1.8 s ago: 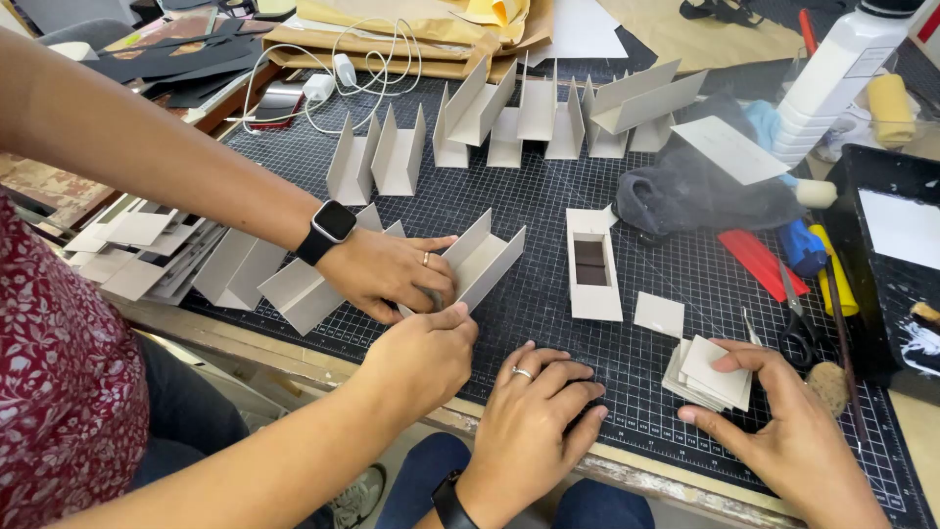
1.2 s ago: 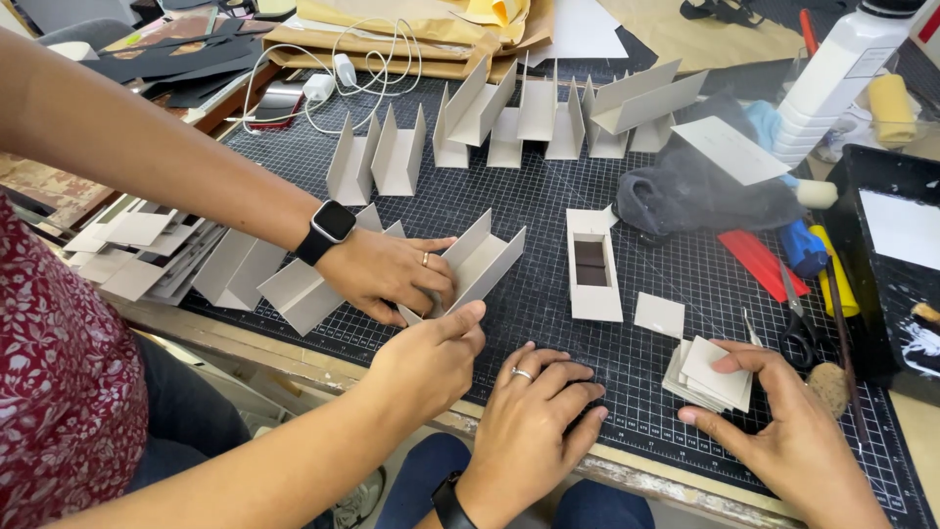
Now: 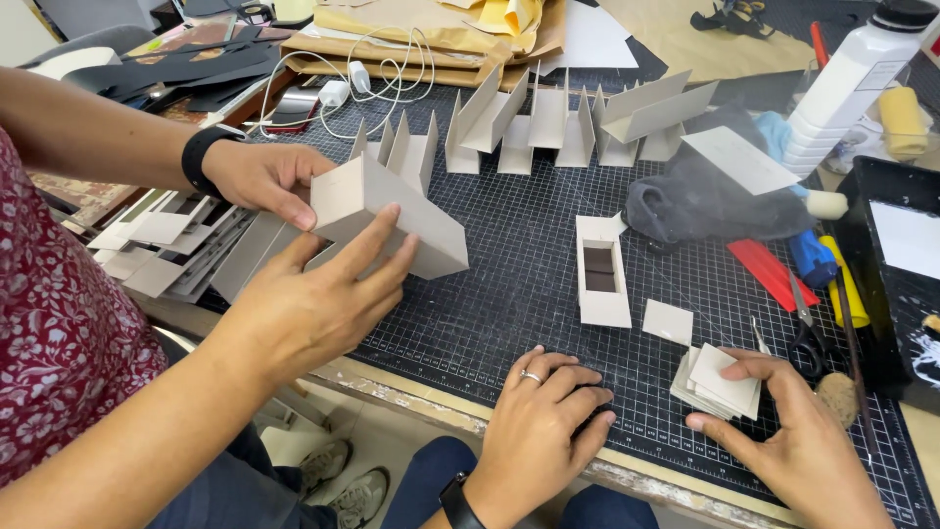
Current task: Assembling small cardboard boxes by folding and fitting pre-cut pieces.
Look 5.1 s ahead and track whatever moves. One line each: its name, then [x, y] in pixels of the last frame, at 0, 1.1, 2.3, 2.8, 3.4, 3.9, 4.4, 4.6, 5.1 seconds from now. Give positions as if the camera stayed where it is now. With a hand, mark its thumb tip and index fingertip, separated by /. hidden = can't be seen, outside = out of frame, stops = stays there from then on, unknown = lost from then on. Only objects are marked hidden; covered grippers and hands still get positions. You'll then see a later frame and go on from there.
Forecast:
left hand: [367, 286]/[383, 273] [370, 291]/[376, 276] [355, 276]/[340, 267] [354, 274]/[337, 263] [351, 270]/[331, 258] [357, 287]/[352, 272] [369, 289]/[372, 268] [370, 293]/[373, 268] [377, 296]/[375, 271]

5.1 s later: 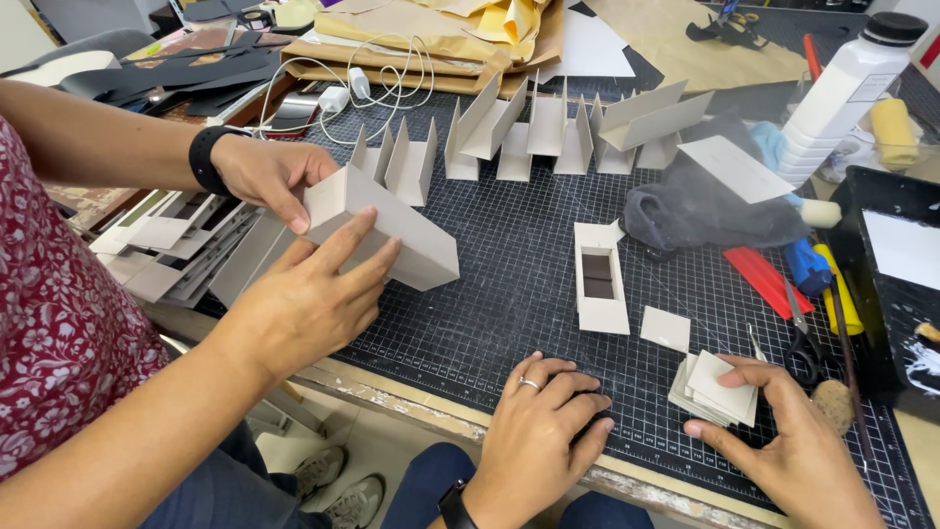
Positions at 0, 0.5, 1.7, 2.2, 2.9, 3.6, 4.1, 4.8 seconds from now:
U-shaped folded cardboard channel: hidden hidden [374, 285] [389, 332] [461, 352] [534, 331] [533, 337] [571, 326]
small square cardboard end piece: [721, 384] [721, 384] [721, 384] [721, 384] [721, 386] [746, 379] [786, 382] [603, 400]
left hand: [378, 302]/[376, 277] [361, 290]/[360, 280] [333, 300]/[321, 284] [354, 259]/[340, 274] [363, 253]/[349, 271] [417, 318]/[447, 321] [498, 380]/[525, 377] [553, 371]/[569, 386]
right hand: [695, 432]/[725, 386] [696, 433]/[724, 386] [698, 435]/[729, 390] [700, 431]/[727, 387] [711, 420]/[730, 388] [731, 404]/[762, 387] [786, 385]/[810, 374] [639, 411]/[635, 399]

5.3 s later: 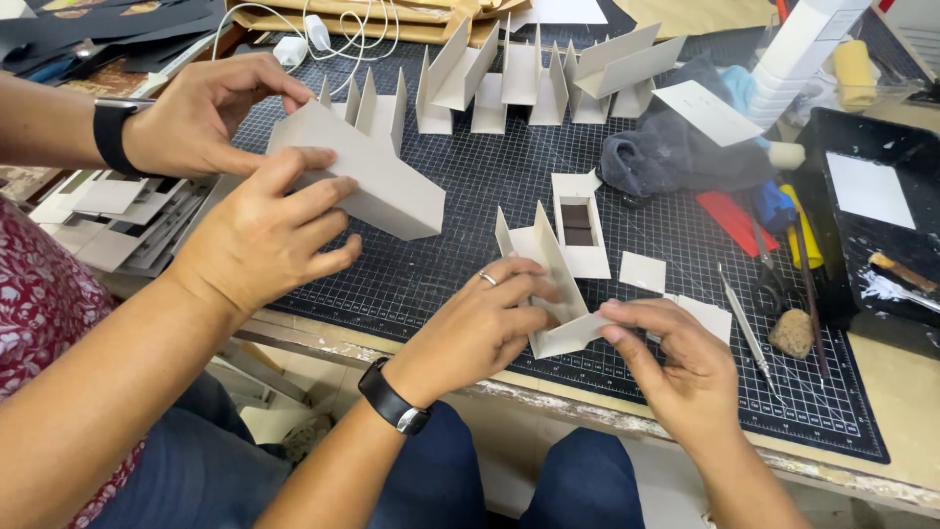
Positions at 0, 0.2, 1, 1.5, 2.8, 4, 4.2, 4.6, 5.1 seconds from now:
small square cardboard end piece: [571, 334] [561, 340] [558, 342] [557, 343] [557, 343] [583, 320] [587, 314] [587, 321] [562, 325]
left hand: [530, 322]/[547, 330] [513, 321]/[551, 324] [527, 320]/[549, 331] [528, 321]/[552, 332] [524, 326]/[551, 331] [554, 318]/[570, 311] [560, 311]/[573, 307] [554, 311]/[575, 307] [548, 309]/[579, 306]
right hand: [608, 334]/[608, 314] [598, 336]/[583, 325] [582, 336]/[561, 338] [581, 337]/[561, 337] [585, 336]/[561, 333] [612, 318]/[602, 278] [616, 318]/[603, 271] [614, 328]/[610, 286] [593, 316]/[570, 316]

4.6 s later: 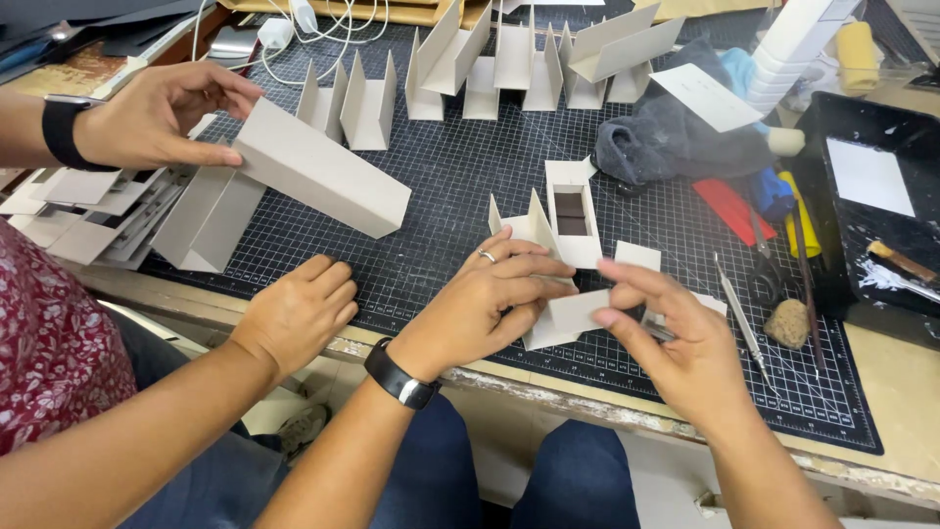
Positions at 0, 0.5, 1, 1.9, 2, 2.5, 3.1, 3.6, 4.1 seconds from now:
small square cardboard end piece: [579, 312] [553, 316] [545, 323] [542, 329] [541, 330] [542, 332] [541, 332] [539, 332] [537, 325]
right hand: [606, 319]/[603, 276] [585, 307]/[562, 307] [560, 324]/[559, 324] [557, 326]/[556, 327] [560, 326]/[558, 328] [558, 328]/[557, 334] [560, 328]/[557, 332] [555, 328]/[553, 331] [553, 329]/[543, 323]

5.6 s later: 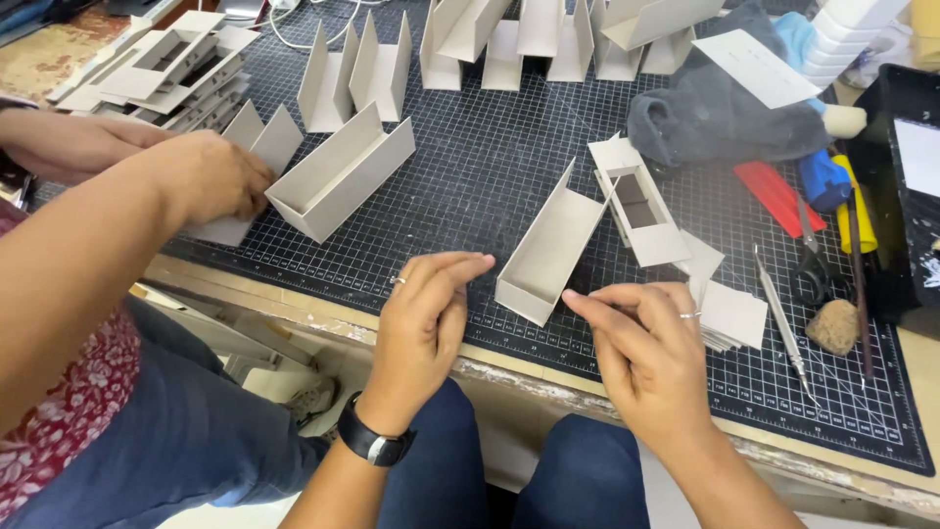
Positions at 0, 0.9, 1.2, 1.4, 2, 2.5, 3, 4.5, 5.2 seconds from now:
small square cardboard end piece: [523, 303] [523, 303] [523, 303] [517, 298] [500, 284] stops
left hand: [454, 287]/[490, 261] [450, 303]/[488, 241] [452, 302]/[489, 244] [450, 297]/[485, 243] [445, 286]/[478, 253] [447, 283]/[486, 253] stops
right hand: [602, 310]/[571, 294] [592, 329]/[554, 325] [590, 328]/[551, 325] [579, 334]/[541, 323] [566, 344]/[523, 320] stops

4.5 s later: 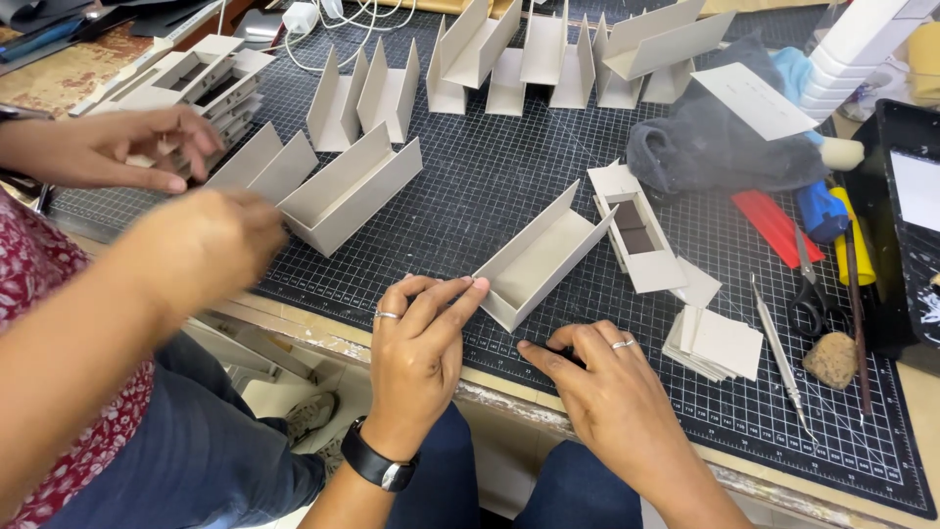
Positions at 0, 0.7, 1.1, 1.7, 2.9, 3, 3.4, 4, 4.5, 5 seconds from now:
small square cardboard end piece: [496, 309] [496, 309] [496, 309] [509, 316] [547, 327] stops
left hand: [450, 306]/[485, 283] [445, 308]/[483, 282] [442, 309]/[460, 258] [457, 317]/[478, 263] [481, 341]/[510, 286] [481, 341]/[510, 287] [480, 341]/[511, 287] [478, 342]/[515, 283] [474, 347]/[529, 298] [477, 346]/[530, 298]
right hand: [558, 371]/[520, 346] [559, 371]/[520, 346] [560, 370]/[520, 345] [558, 367]/[527, 347] [556, 370]/[554, 347] stops

